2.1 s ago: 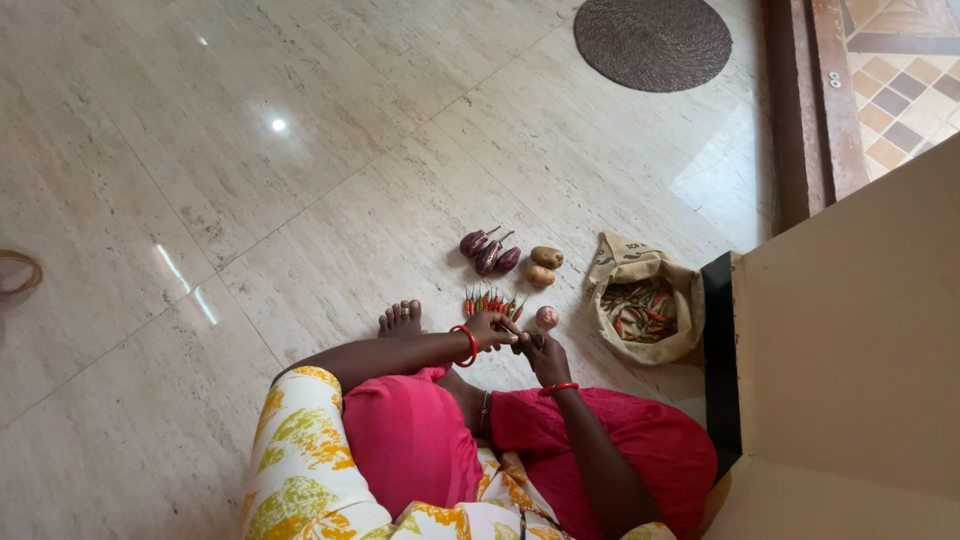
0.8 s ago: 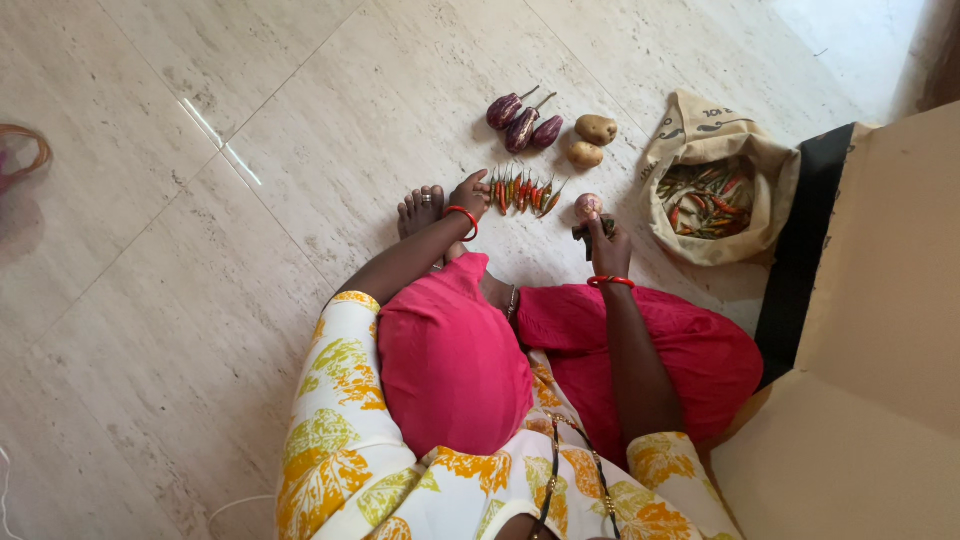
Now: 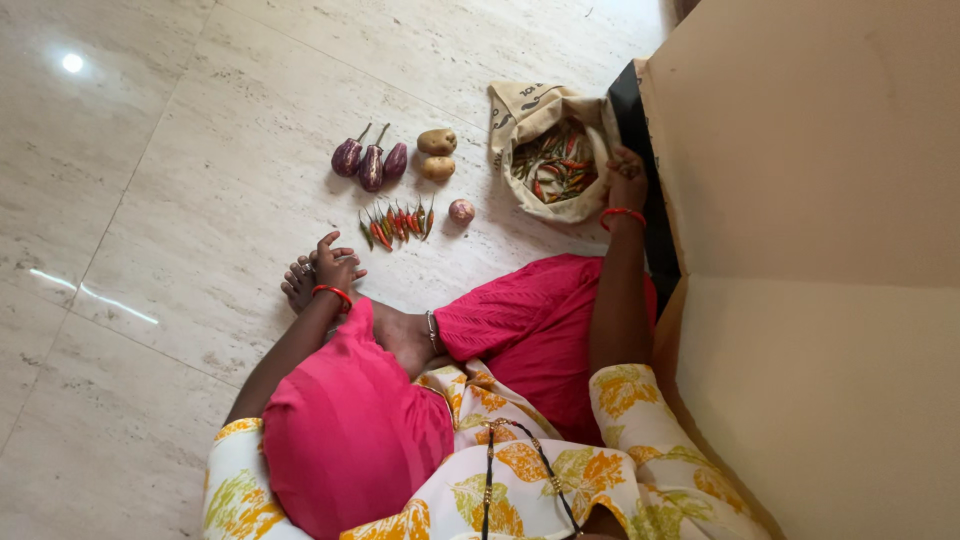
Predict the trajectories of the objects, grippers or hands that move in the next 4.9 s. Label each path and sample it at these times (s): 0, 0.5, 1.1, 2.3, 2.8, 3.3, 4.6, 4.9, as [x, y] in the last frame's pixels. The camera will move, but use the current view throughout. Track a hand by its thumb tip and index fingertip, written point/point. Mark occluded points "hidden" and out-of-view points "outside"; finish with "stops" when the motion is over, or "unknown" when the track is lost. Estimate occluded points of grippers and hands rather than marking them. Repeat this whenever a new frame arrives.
dark green checked cloth: hidden hidden [568, 230] [492, 232] [473, 254] [481, 247] [460, 262] [468, 256]
red chili pepper: hidden [541, 185] [535, 185] [481, 246] [456, 232] [470, 233] [443, 242] [452, 243]
left hand: [357, 253]/[335, 227] [358, 248]/[335, 229] [427, 216]/[434, 203] [477, 242]/[479, 236] [464, 233]/[458, 225] [470, 234]/[468, 227] [452, 243]/[445, 248] [455, 246]/[446, 246]
right hand: [608, 164]/[618, 145] [546, 220]/[524, 183] [554, 234]/[542, 178] [486, 215]/[484, 217] [467, 247]/[460, 230] [472, 239]/[466, 239] [451, 258]/[444, 237] [455, 253]/[450, 240]

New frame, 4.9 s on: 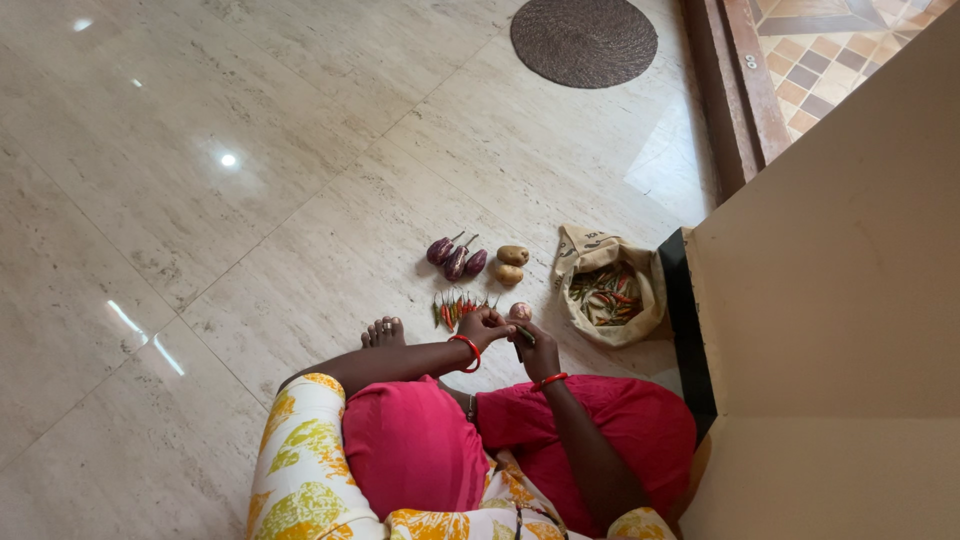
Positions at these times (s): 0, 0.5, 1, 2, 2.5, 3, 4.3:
right hand: [512, 334]/[510, 322] [518, 327]/[521, 335] [519, 329]/[511, 332] [515, 327]/[508, 329] [510, 337]/[507, 329] [533, 320]/[526, 320] [512, 327]/[511, 332]

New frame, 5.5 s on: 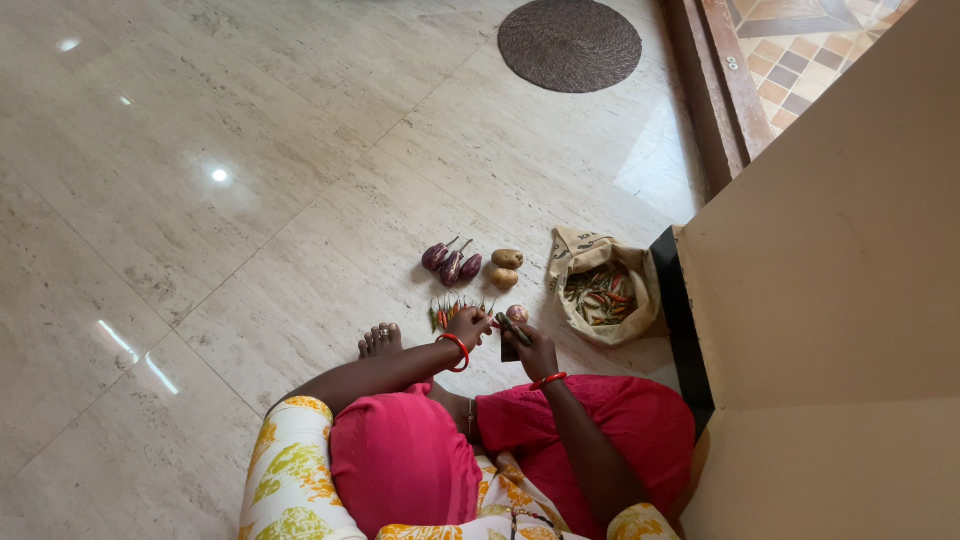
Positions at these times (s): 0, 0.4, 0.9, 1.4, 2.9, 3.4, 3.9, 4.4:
dark green checked cloth: [510, 337] [500, 340] [502, 341] [523, 333] [546, 315] [535, 332] [522, 325] [516, 324]
red chili pepper: [495, 324] [488, 329] [488, 321] [430, 307] hidden [436, 306] stops
left hand: [493, 316]/[491, 321] [497, 337]/[494, 335] [490, 325]/[488, 324] [435, 294]/[434, 292] [440, 288]/[443, 274] [521, 315]/[525, 303] [509, 307]/[517, 300] [507, 310]/[507, 303]
right hand: [507, 335]/[509, 325] [496, 344]/[496, 327] [498, 338]/[500, 329] [516, 329]/[522, 325] [541, 329]/[566, 292] [540, 325]/[532, 315] [526, 335]/[511, 318] [526, 315]/[525, 309]

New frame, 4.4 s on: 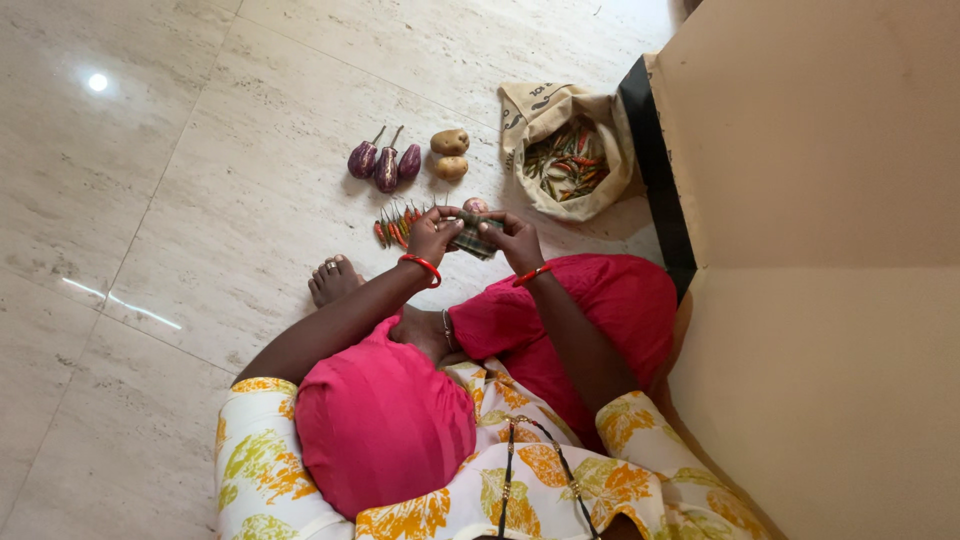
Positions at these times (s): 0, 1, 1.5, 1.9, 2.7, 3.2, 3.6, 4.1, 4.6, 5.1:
dark green checked cloth: [475, 235] hidden hidden [532, 240] [520, 252] [527, 215] [483, 261] [479, 236] [499, 233] [490, 241]
red chili pepper: hidden [582, 126] [571, 118] [506, 201] [493, 258] [493, 251] [456, 261] [464, 231] stops
left hand: [462, 223]/[461, 214] [456, 226]/[458, 219] [459, 223]/[460, 217] [482, 235]/[485, 228] [479, 264]/[487, 258] [493, 267]/[491, 262] [459, 274]/[450, 258] [480, 241]/[460, 224] [496, 223]/[502, 204] [461, 232]/[463, 228]
right hand: [483, 225]/[481, 218] [577, 158]/[575, 128] [577, 149]/[571, 124] [534, 227]/[512, 205] [522, 244]/[497, 228] [533, 209]/[530, 187] [486, 257]/[478, 237] [480, 235]/[471, 235] [496, 219]/[489, 233] [474, 237]/[483, 246]

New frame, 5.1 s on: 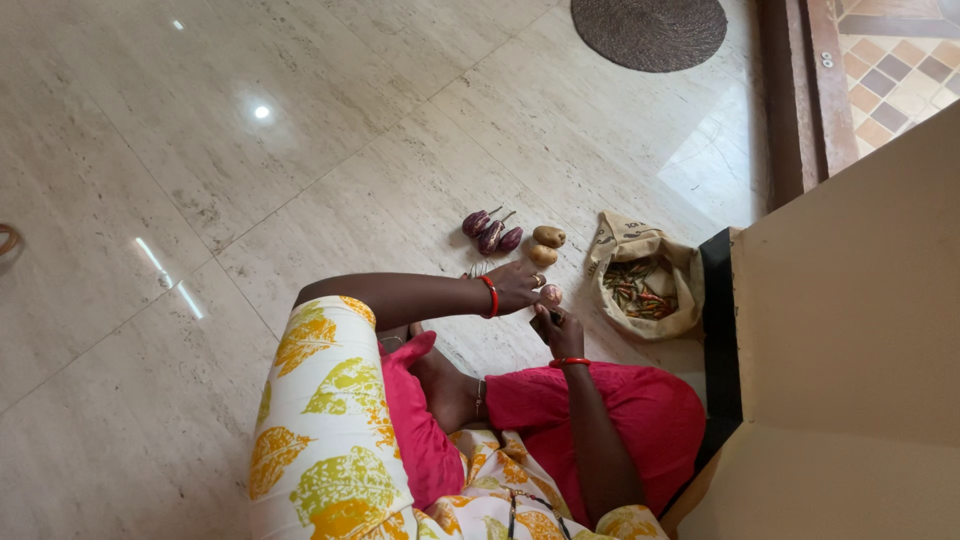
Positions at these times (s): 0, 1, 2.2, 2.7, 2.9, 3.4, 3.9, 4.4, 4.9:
dark green checked cloth: [550, 316] [558, 308] [552, 303] [522, 326] [528, 321] [563, 302] [529, 316] [532, 322] [528, 324]
red chili pepper: [537, 303] [528, 313] [533, 320] [520, 311] [525, 305] [522, 320] [523, 304] [526, 302] [521, 279]
left hand: [531, 298]/[533, 295] [525, 303]/[524, 301] [522, 311]/[517, 309] [517, 313]/[511, 317] [521, 301]/[515, 300] [516, 307]/[509, 310] [524, 307]/[516, 310] [526, 293]/[519, 298] [514, 267]/[506, 269]
right hand: [539, 307]/[542, 318] [561, 303]/[559, 293] [557, 299]/[559, 282] [519, 318]/[518, 302] [526, 315]/[525, 300] [571, 296]/[577, 280] [524, 311]/[525, 296] [525, 308]/[527, 307] [525, 312]/[523, 309]

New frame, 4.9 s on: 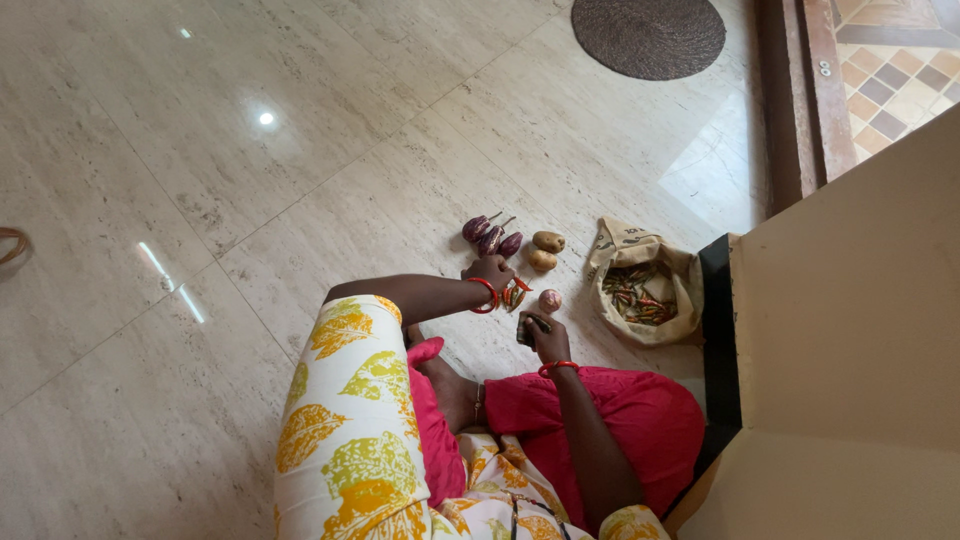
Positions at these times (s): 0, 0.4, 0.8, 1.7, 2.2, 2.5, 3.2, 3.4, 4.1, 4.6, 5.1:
dark green checked cloth: [528, 328] [536, 317] [540, 317] [529, 326] [526, 330] [534, 328] [555, 322] [557, 320] [551, 318] [553, 314] [560, 316]
red chili pepper: [522, 283] [532, 302] [528, 305] [524, 302] [523, 298] [524, 307] [484, 286] [499, 284] hidden hidden hidden
left hand: [515, 272]/[507, 274] [531, 327]/[522, 323] [532, 316]/[521, 319] [524, 297]/[515, 287] [518, 316]/[535, 276] [518, 313]/[521, 308] [482, 287]/[479, 283] [500, 284]/[498, 283] [520, 270]/[520, 270] [521, 262]/[518, 267] [555, 304]/[556, 300]
right hand: [526, 317]/[524, 314] [538, 308]/[530, 299] [529, 314]/[526, 306] [524, 319]/[523, 320] [522, 322]/[521, 330] [536, 311]/[531, 325] [561, 306]/[553, 317] [565, 305]/[556, 314] [557, 305]/[548, 311] [561, 300]/[551, 309] [568, 321]/[563, 293]

